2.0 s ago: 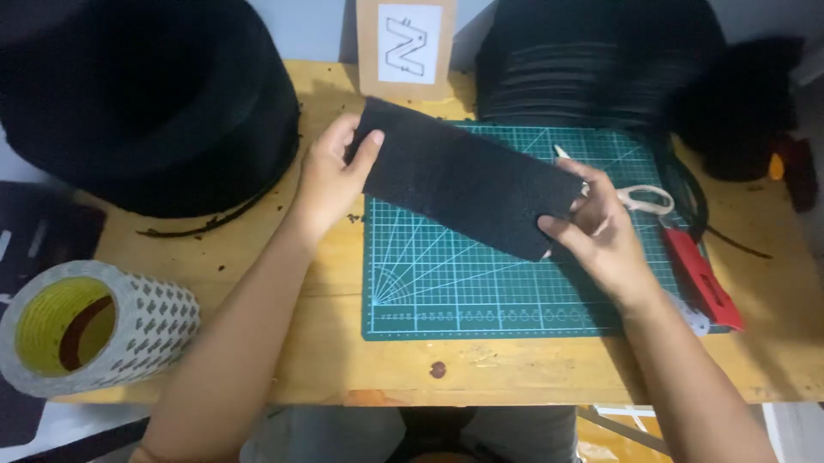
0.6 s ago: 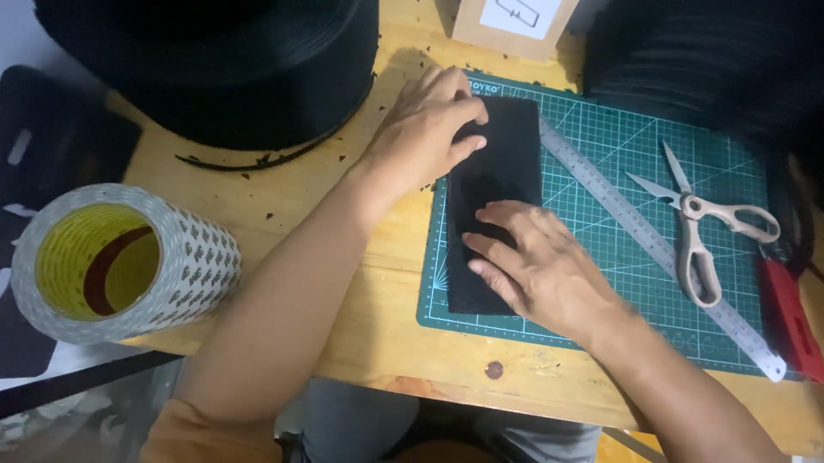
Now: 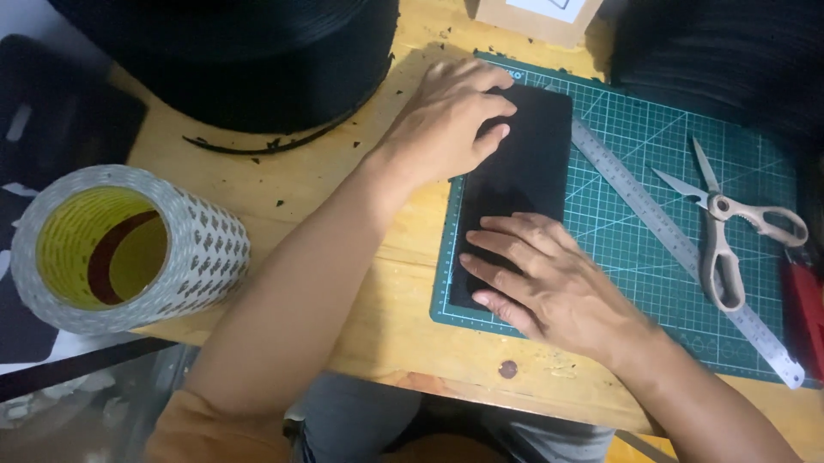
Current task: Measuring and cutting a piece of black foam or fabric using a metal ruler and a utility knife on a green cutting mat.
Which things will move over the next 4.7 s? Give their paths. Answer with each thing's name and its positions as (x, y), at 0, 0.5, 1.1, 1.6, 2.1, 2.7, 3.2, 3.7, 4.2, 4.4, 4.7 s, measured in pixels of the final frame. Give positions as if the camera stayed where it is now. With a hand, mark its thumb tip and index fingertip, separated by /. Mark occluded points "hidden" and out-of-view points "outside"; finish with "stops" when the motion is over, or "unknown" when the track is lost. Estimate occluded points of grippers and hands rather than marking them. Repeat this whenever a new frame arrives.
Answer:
left hand: (504, 127)/(508, 112) (502, 132)/(502, 98) (491, 130)/(497, 105) (490, 144)/(498, 106) stops
right hand: (476, 300)/(464, 262) (472, 311)/(456, 269) (471, 316)/(456, 279) (472, 318)/(453, 280) (469, 320)/(452, 280) (496, 306)/(467, 291) (497, 307)/(464, 290) (499, 309)/(461, 290) stops

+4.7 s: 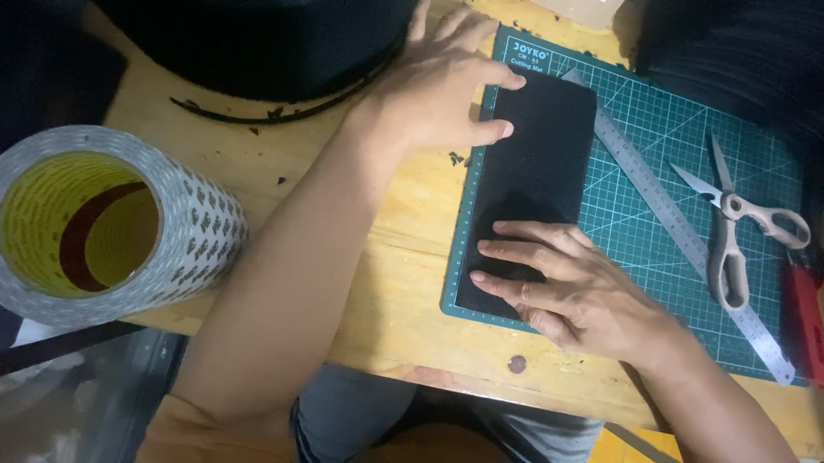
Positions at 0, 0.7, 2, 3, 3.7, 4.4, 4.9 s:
left hand: (509, 130)/(515, 86) (508, 127)/(515, 85) (509, 130)/(516, 85) (510, 130)/(517, 85) (512, 128)/(520, 83) (509, 127)/(517, 77) (512, 99)/(510, 109)

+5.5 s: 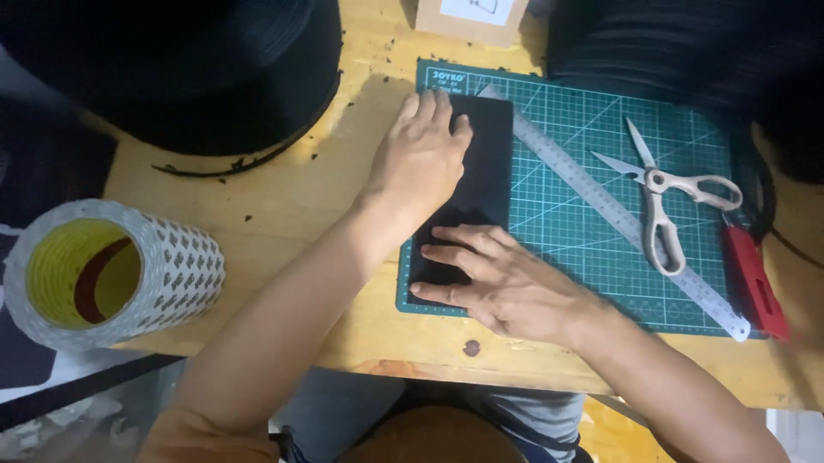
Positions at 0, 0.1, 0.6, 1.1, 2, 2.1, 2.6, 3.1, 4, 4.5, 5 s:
left hand: (462, 151)/(464, 117) (468, 158)/(464, 118) (478, 168)/(471, 120) (490, 178)/(479, 119) (500, 188)/(476, 119) stops
right hand: (472, 300)/(415, 293) (467, 302)/(415, 294) (474, 305)/(417, 292) (476, 307)/(419, 291) (396, 382)/(426, 298) (393, 385)/(425, 302) (448, 382)/(456, 311) (621, 229)/(646, 209) (688, 312)/(729, 295) (691, 309)/(716, 301) (680, 316)/(710, 318)

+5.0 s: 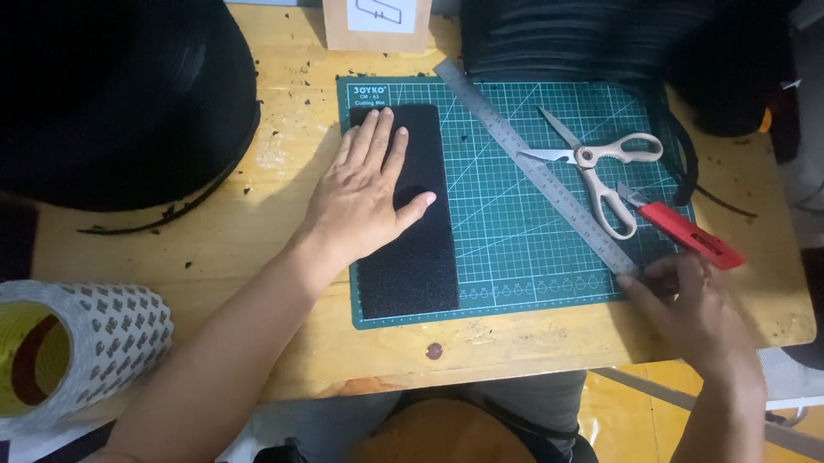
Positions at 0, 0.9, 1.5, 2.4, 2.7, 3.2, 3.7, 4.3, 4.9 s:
metal ruler: (547, 184) (528, 212) (523, 268) (442, 241) (437, 242) (431, 245) (431, 238) stops
right hand: (624, 283)/(653, 279) (571, 331)/(591, 278) (540, 391)/(537, 326) (457, 375)/(467, 312) (446, 375)/(463, 308) (420, 376)/(449, 310) (429, 411)/(452, 339) (426, 451)/(436, 361) (428, 453)/(436, 359)

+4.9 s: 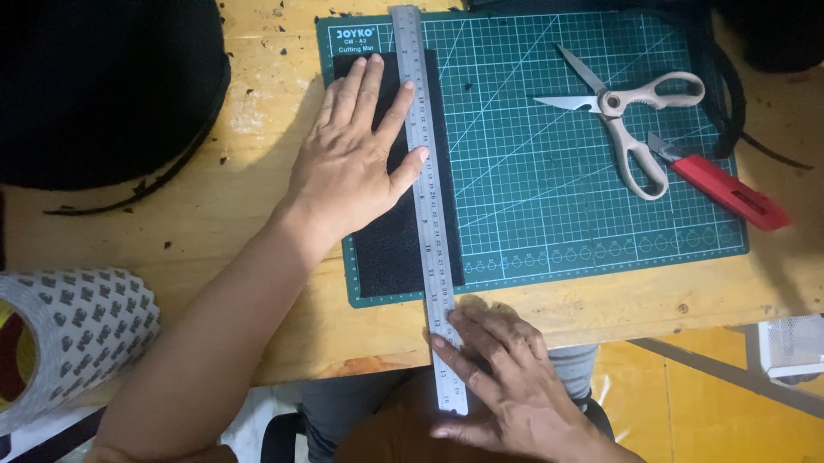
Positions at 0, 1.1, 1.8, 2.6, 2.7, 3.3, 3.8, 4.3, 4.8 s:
red utility knife: (721, 185) (721, 185) (721, 185) (720, 184) (717, 182) (732, 157) (559, 86) (549, 93) (539, 93)
right hand: (431, 433)/(436, 339) (432, 433)/(437, 339) (522, 331)/(539, 281) (748, 221)/(787, 186) (736, 219)/(761, 180) (745, 195)/(768, 177) (585, 113)/(610, 98) (553, 129)/(589, 101) (670, 179)/(703, 168)

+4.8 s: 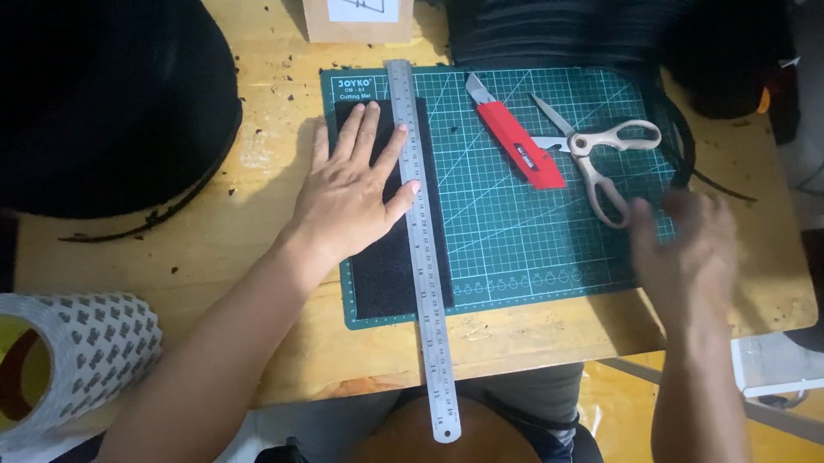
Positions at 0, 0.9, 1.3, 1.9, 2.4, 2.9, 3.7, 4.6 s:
right hand: (636, 209)/(664, 200) (667, 225)/(717, 252) (706, 225)/(701, 204) (703, 226)/(695, 205) (701, 227)/(695, 207) (701, 224)/(699, 206) (702, 227)/(696, 205) (535, 264)/(532, 270)

